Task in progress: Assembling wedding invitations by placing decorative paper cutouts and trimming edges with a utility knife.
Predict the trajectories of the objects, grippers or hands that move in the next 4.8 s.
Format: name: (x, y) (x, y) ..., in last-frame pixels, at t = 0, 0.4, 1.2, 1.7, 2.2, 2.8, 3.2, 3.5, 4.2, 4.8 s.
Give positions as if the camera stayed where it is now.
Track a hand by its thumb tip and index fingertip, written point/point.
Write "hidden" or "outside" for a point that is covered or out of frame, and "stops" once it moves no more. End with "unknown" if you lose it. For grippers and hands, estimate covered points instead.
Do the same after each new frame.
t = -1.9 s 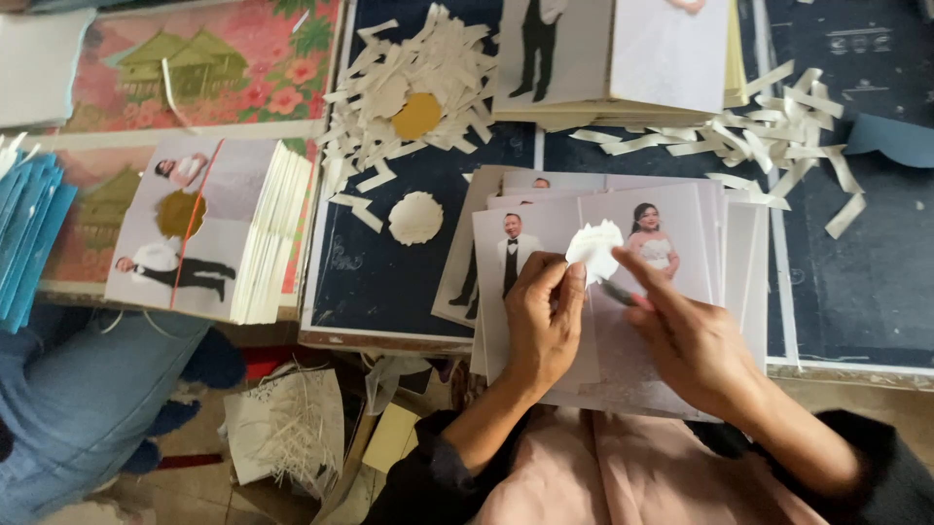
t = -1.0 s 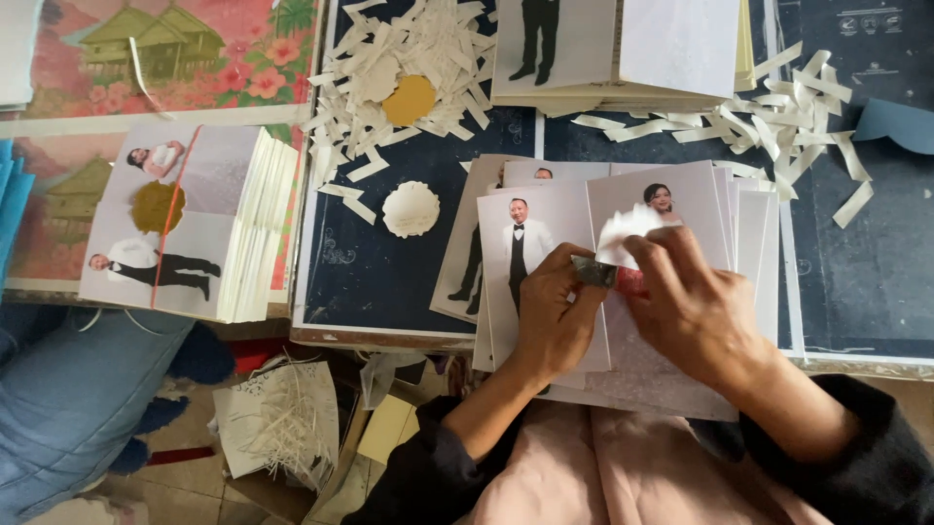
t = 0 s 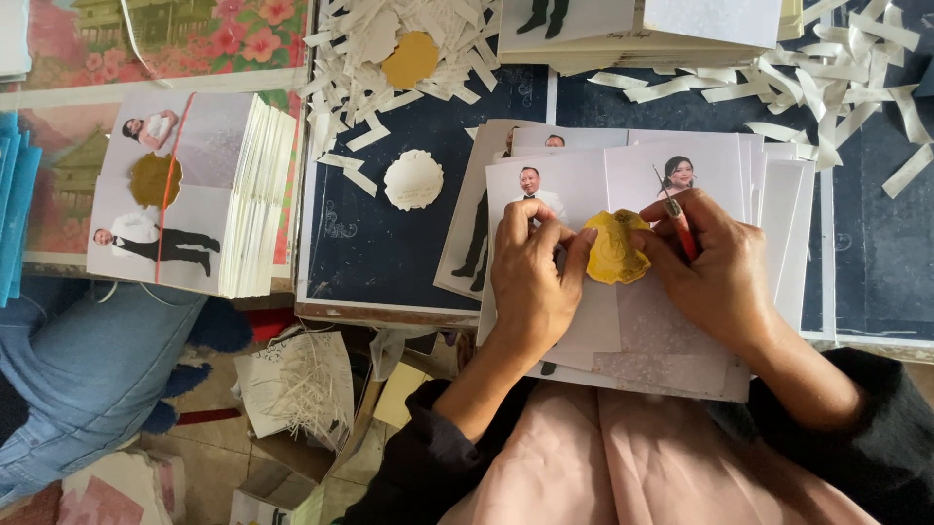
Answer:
red utility knife: (679, 223) (663, 223) (649, 307) (633, 292) (636, 292) (636, 292) (639, 233) (671, 223) (759, 196) (733, 213)
gold scalloped seal with white back: (413, 179) (413, 179) (413, 179) (413, 181) (413, 182) (489, 194) (611, 217) (629, 238) (676, 203) (643, 239)
white scalloped paper cutout: hidden hidden hidden hidden hidden hidden hidden hidden (607, 245) (531, 222)
folded wedding photo invitation: (642, 17) (642, 17) (586, 230) (616, 257) (628, 255) stops
left hand: (589, 231)/(572, 245) (592, 233)/(566, 249) (432, 203)/(447, 190) (452, 183)/(429, 162) (390, 168)/(384, 166) (497, 224)/(499, 188) (603, 251)/(620, 244) (602, 252)/(602, 275) (568, 245)/(572, 272) (597, 237)/(596, 230)
right hand: (640, 234)/(652, 220) (631, 236)/(647, 225) (662, 297)/(688, 317) (614, 321)/(606, 252) (616, 322)/(611, 251) (616, 322)/(610, 253) (646, 259)/(641, 194) (796, 159)/(771, 144) (703, 209)/(718, 221) (669, 236)/(689, 216)

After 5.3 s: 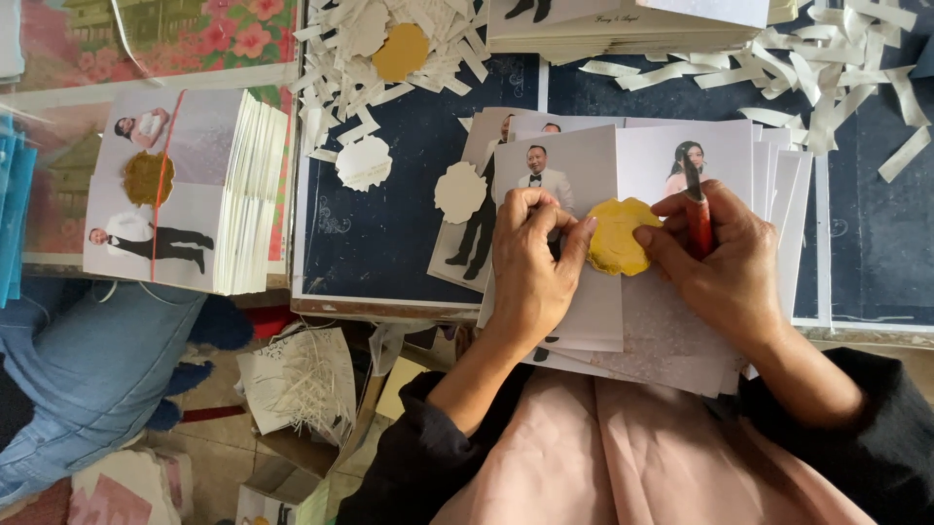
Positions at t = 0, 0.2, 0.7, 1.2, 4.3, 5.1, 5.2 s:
red utility knife: (696, 211) (692, 206) (656, 210) (654, 210) hidden hidden hidden
left hand: (592, 221)/(572, 230) (591, 223)/(572, 231) (601, 236)/(563, 231) (450, 199)/(427, 145) (616, 255)/(611, 248) (607, 245)/(614, 234) (607, 250)/(617, 234)

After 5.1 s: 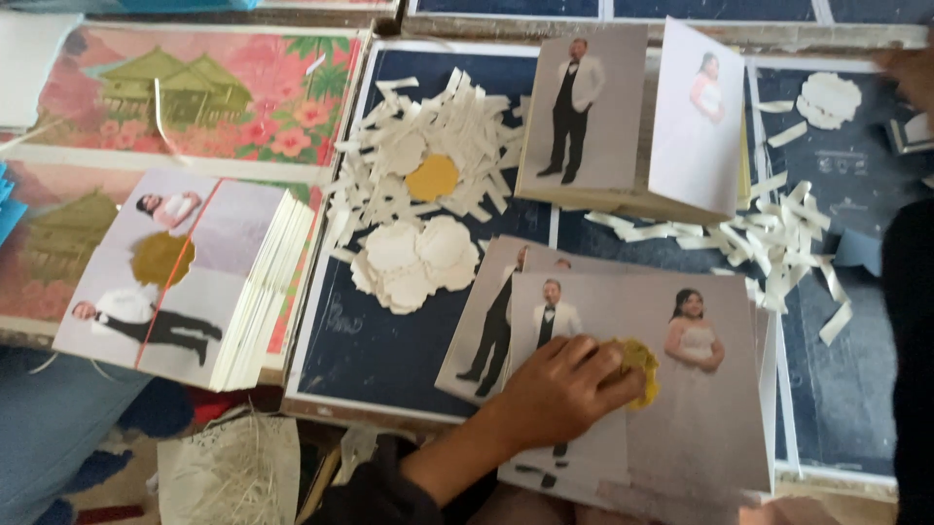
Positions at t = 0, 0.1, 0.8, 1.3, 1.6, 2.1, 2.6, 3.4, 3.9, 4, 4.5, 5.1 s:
red utility knife: hidden hidden hidden (551, 183) (677, 299) (663, 318) (647, 339) (647, 341) (643, 342) (642, 343) (663, 348) (650, 356)
gold scalloped seal with white back: (632, 372) (631, 376) (652, 379) (656, 389) stops
gold scalloped seal with white back: (829, 99) (829, 99) (837, 155) (518, 220) (642, 347) (589, 348) (632, 329) (637, 327) (667, 334) (670, 343) (676, 342) (686, 344)
left hand: (625, 380)/(635, 372) (625, 384)/(637, 373) (637, 385)/(662, 383) (661, 407)/(651, 391) (638, 386)/(629, 366) (605, 331)/(599, 312) (581, 331)/(579, 318) (595, 337)/(579, 309) (631, 340)/(633, 335) (640, 343)/(649, 339) (630, 351)/(631, 314) (651, 344)/(655, 328)

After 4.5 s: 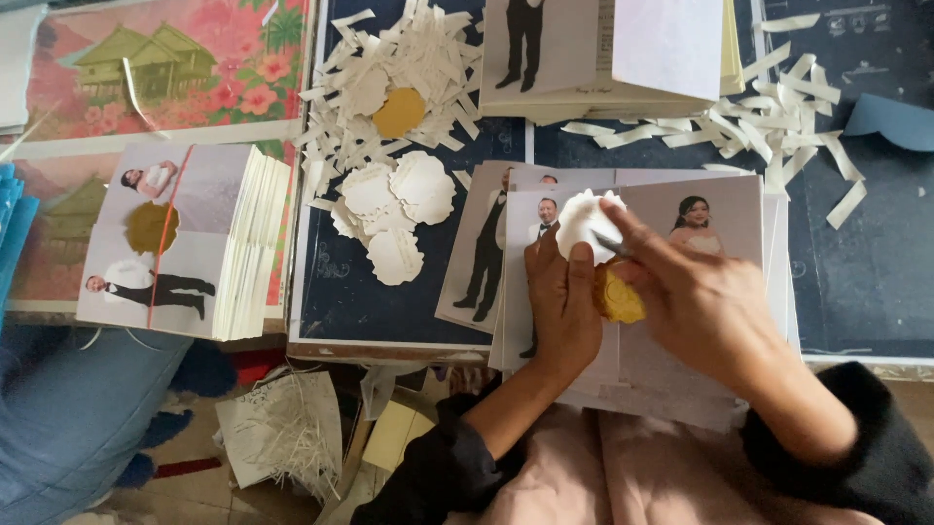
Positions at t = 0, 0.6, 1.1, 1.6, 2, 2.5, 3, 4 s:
red utility knife: (616, 248) (604, 258) (594, 266) (748, 222) (755, 231) (803, 229) (768, 242) (704, 267)
gold scalloped seal with white back: (590, 225) (592, 227) (604, 225) (671, 235) (673, 246) (751, 241) (902, 329) (639, 281)
folded wedding photo invitation: (604, 36) (604, 36) (604, 36) (604, 36) (613, 13) (627, 99) (603, 262) (634, 275)
folded wedding photo invitation: hidden hidden hidden hidden hidden (801, 90) (738, 133) (738, 133)
left hand: (577, 252)/(584, 218) (597, 242)/(608, 229) (592, 259)/(604, 234) (593, 234)/(576, 192) (597, 81)/outside (471, 153)/(454, 66) (543, 328)/(539, 266) (615, 279)/(598, 288)
right hand: (650, 256)/(622, 198) (638, 236)/(622, 186) (608, 281)/(625, 218) (689, 241)/(706, 218) (699, 250)/(710, 223) (763, 226)/(776, 226) (897, 258)/(893, 293) (659, 286)/(669, 252)

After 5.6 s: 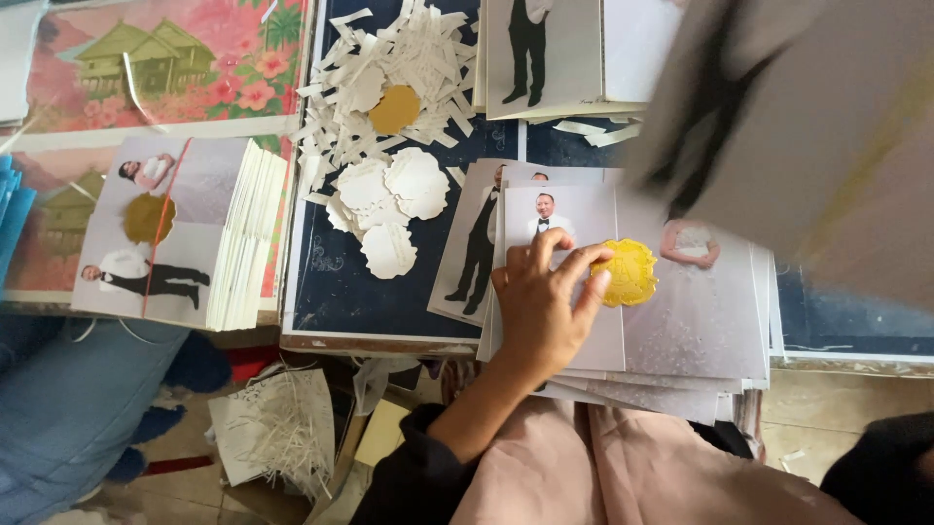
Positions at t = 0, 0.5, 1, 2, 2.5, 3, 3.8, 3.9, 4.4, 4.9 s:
red utility knife: hidden (781, 335) (732, 315) (642, 280) outside (871, 450) (792, 458) (790, 447) outside (611, 280)
gold scalloped seal with white back: hidden hidden (334, 260) (410, 253) (617, 302) (643, 315) (663, 312) (664, 311) (646, 291) (611, 265)
folded wedding photo invitation: (622, 277) (633, 193) stops
left hand: (601, 276)/(601, 253) (607, 323)/(594, 250) (606, 314)/(601, 244) (414, 268)/(408, 256) (602, 292)/(601, 290) (620, 305)/(610, 306) (625, 308)/(616, 313) (625, 309)/(616, 313) (618, 298)/(620, 291) (591, 280)/(603, 300)

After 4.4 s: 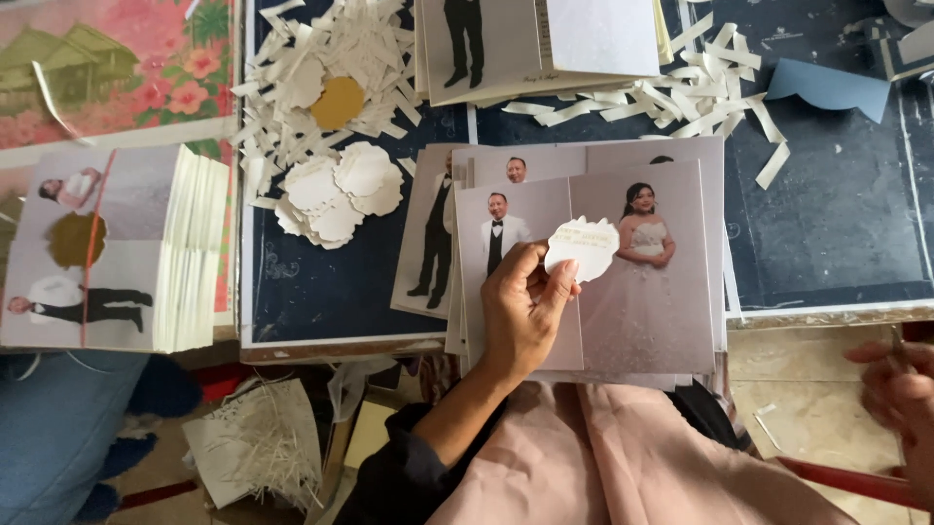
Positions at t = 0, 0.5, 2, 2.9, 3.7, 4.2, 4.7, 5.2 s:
red utility knife: (897, 353) (562, 249) (642, 244) (595, 125) (631, 365) (621, 334) (564, 303) (566, 307)
gold scalloped seal with white back: (582, 249) (548, 228) (567, 248) (562, 276) hidden hidden hidden hidden
gold scalloped seal with white back: hidden hidden hidden hidden hidden hidden (306, 207) (336, 167)
folded wedding photo invitation: (578, 274) (578, 274) (573, 267) (572, 284) (671, 236) stops
folded wedding photo invitation: (540, 32) (540, 32) (540, 32) (530, 38) (540, 260) (544, 267) (547, 258) (550, 263)
left hand: (567, 265)/(570, 259) (537, 249)/(553, 269) (555, 256)/(534, 268) (551, 279)/(528, 277) (526, 259)/(481, 175) (547, 245)/(523, 209) (386, 186)/(352, 169) (346, 168)/(329, 168)
right hand: (882, 380)/(847, 360) (585, 268)/(560, 218) (595, 254)/(605, 237) (606, 118)/(625, 129) (630, 337)/(616, 327) (581, 355)/(570, 289) (552, 328)/(540, 264) (552, 329)/(542, 265)

